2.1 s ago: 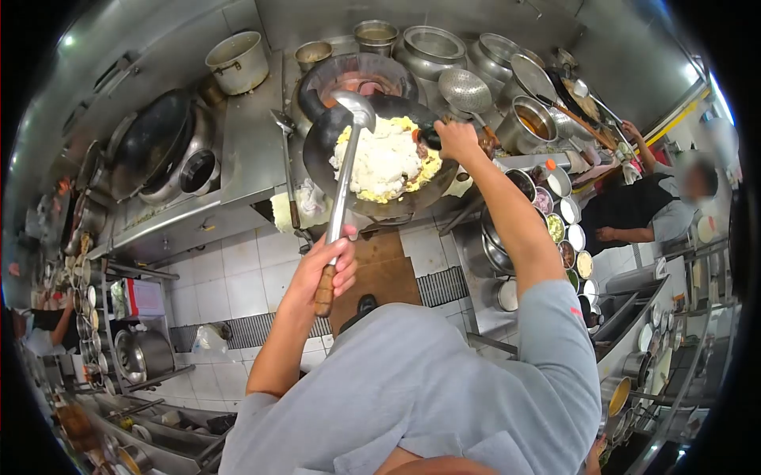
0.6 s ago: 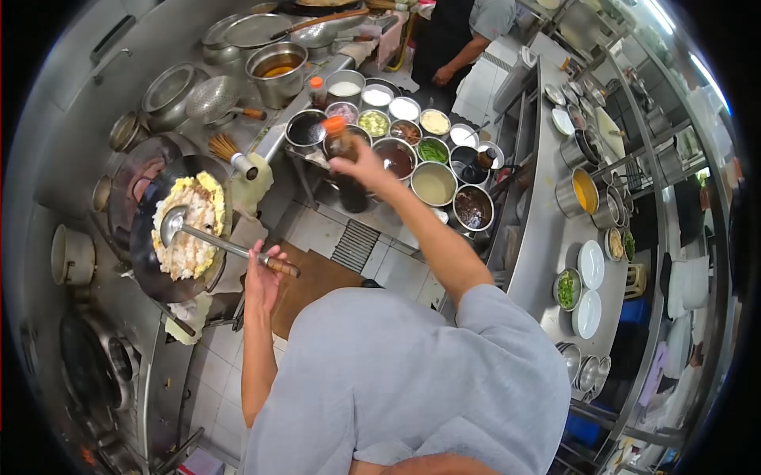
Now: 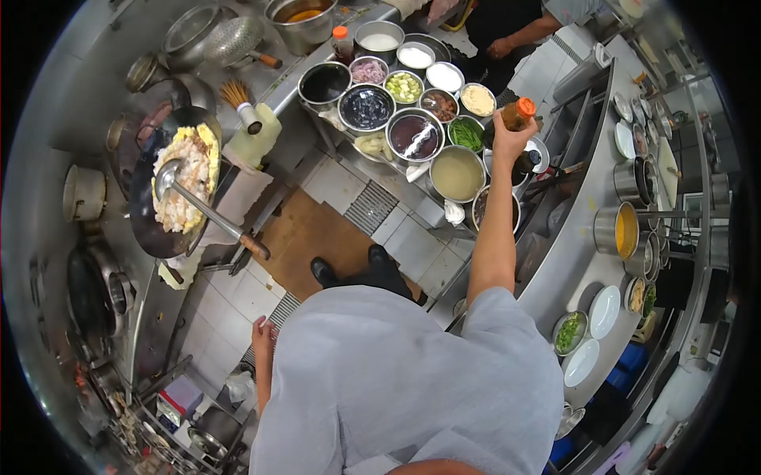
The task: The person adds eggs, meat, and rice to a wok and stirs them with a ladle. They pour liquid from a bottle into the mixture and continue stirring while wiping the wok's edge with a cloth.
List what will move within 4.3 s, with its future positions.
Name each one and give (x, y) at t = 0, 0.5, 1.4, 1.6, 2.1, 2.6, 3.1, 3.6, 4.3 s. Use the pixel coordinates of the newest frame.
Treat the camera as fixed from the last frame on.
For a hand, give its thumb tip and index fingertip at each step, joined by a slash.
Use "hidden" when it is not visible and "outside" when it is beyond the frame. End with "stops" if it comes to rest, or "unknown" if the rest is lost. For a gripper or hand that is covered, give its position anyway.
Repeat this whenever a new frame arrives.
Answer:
black wok of egg fried rice: (176, 182) (176, 182) (140, 147) (142, 142) stops
steel ladle with wooden handle: (202, 207) (202, 207) (148, 157) (130, 155) (139, 140) (171, 207) (165, 226) (198, 240) (132, 139)
sauce bottle with orange cap: (509, 128) (509, 161) stops
pale pink cloth: (235, 204) (235, 204) (235, 204) (235, 204) (244, 205) (232, 229) (214, 214) (216, 215) (209, 214)
left hand: (269, 322)/(264, 315) (248, 310)/(236, 301) (152, 180)/(152, 190) (145, 167)/(145, 176) (222, 244)/(220, 246) (234, 260)/(240, 259) (198, 230)/(201, 235) (183, 229)/(191, 230) (224, 317)/(217, 315)
right hand: (496, 113)/(527, 115) (498, 140)/(519, 139) (182, 172)/(185, 154) (153, 176)/(159, 163) (170, 177)/(175, 173) (231, 237)/(230, 231) (221, 243)/(220, 235) (263, 253)/(264, 244) (183, 121)/(167, 115)

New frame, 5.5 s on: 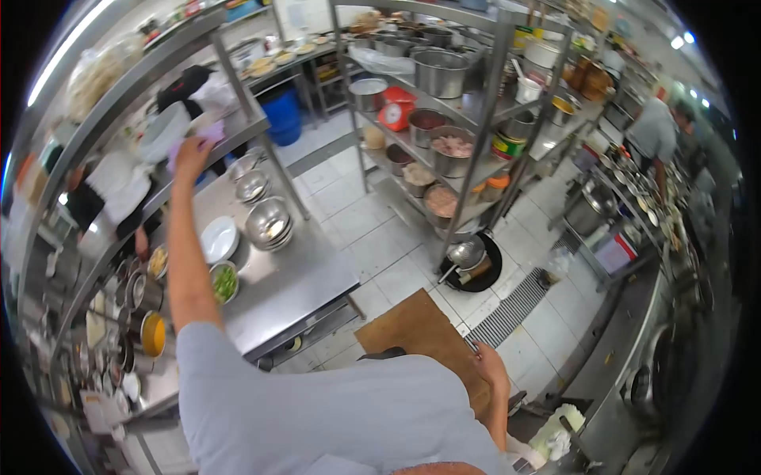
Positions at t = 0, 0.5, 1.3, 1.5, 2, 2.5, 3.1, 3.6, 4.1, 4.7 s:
purple cloth: (196, 142) (240, 118) outside outside hidden outside outside outside stops
left hand: (210, 143)/(204, 140) (219, 117)/(222, 120) (591, 467)/(596, 469) outside outside outside outside outside outside outside
right hand: (471, 359)/(476, 343) (455, 354)/(459, 339) outside unknown

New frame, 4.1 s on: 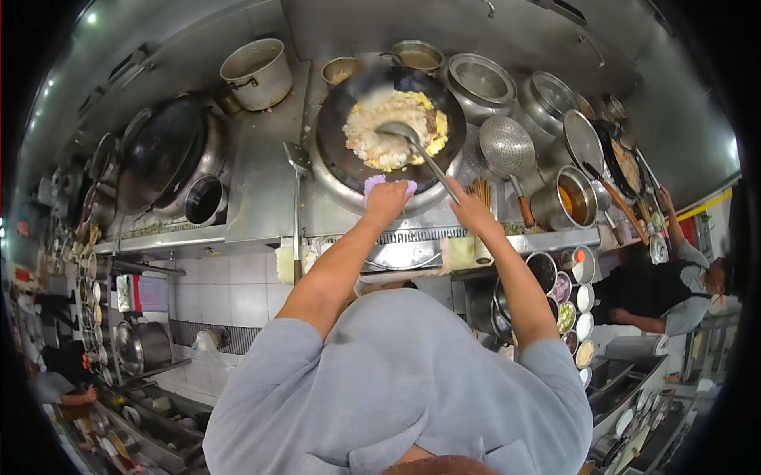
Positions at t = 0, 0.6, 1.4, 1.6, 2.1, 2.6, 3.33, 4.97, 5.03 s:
black wok of egg fried rice: (390, 128) (387, 130) (383, 131) (381, 131) (385, 132) (376, 159) (385, 130) hidden hidden
steel ladle with wooden handle: (433, 166) (427, 122) (422, 174) (442, 167) (432, 176) (424, 180) (420, 93) hidden hidden
purple cloth: (388, 185) (391, 186) (381, 187) (376, 184) (374, 186) (355, 234) (376, 184) hidden hidden
left hand: (412, 193)/(402, 191) (415, 195)/(408, 192) (405, 197)/(397, 194) (401, 195)/(393, 193) (397, 193)/(390, 191) (380, 241)/(372, 241) (396, 200)/(390, 194) unknown
right hand: (451, 200)/(450, 171) (444, 155)/(442, 131) (453, 215)/(448, 186) (442, 203)/(454, 176) (458, 217)/(460, 188) (451, 222)/(448, 195) (405, 79)/(414, 91) unknown

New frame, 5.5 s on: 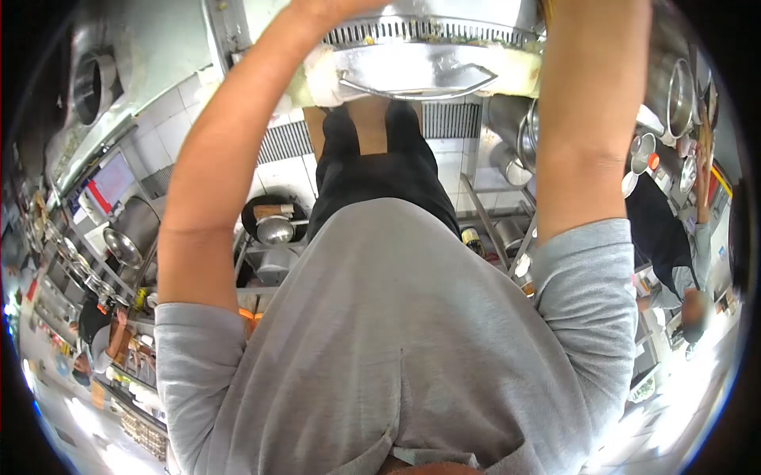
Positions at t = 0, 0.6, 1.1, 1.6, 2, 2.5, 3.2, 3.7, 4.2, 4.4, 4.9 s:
purple cloth: hidden outside outside outside outside outside outside outside (298, 96) outside outside

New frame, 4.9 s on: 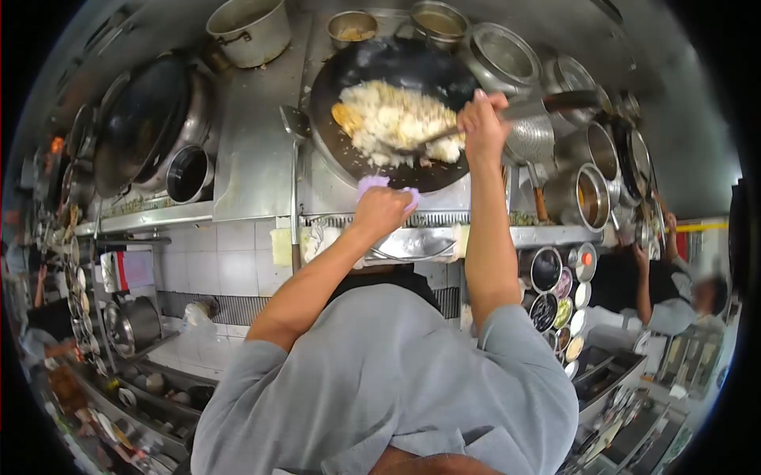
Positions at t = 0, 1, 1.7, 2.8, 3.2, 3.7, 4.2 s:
black wok of egg fried rice: (396, 115) (404, 101) (406, 107) (406, 98) (407, 101) (388, 134) (390, 123)
steel ladle with wooden handle: (464, 128) (416, 32) (476, 97) (467, 59) (452, 80) (498, 100) (473, 137)
purple cloth: (386, 190) (388, 166) (390, 167) (392, 165) (391, 168) (363, 223) (376, 192)
left hand: (408, 212)/(396, 212) (417, 182)/(406, 179) (420, 183)/(410, 175) (420, 177)/(410, 175) (418, 187)/(407, 182) (398, 234)/(384, 233) (405, 213)/(392, 212)
right hand: (482, 87)/(490, 105) (403, 14)/(411, 22) (474, 55)/(480, 67) (451, 32)/(456, 43) (448, 56)/(457, 69) (514, 57)/(521, 77) (491, 92)/(496, 113)

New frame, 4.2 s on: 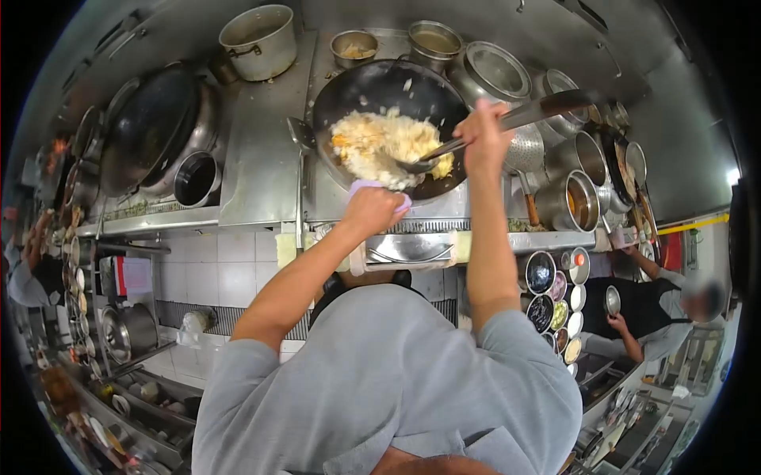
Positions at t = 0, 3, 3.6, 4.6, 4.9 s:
black wok of egg fried rice: (392, 131) hidden hidden (408, 115) (406, 114)
steel ladle with wooden handle: (466, 139) hidden hidden (451, 111) (454, 90)
purple cloth: (379, 194) hidden hidden (389, 172) (388, 171)

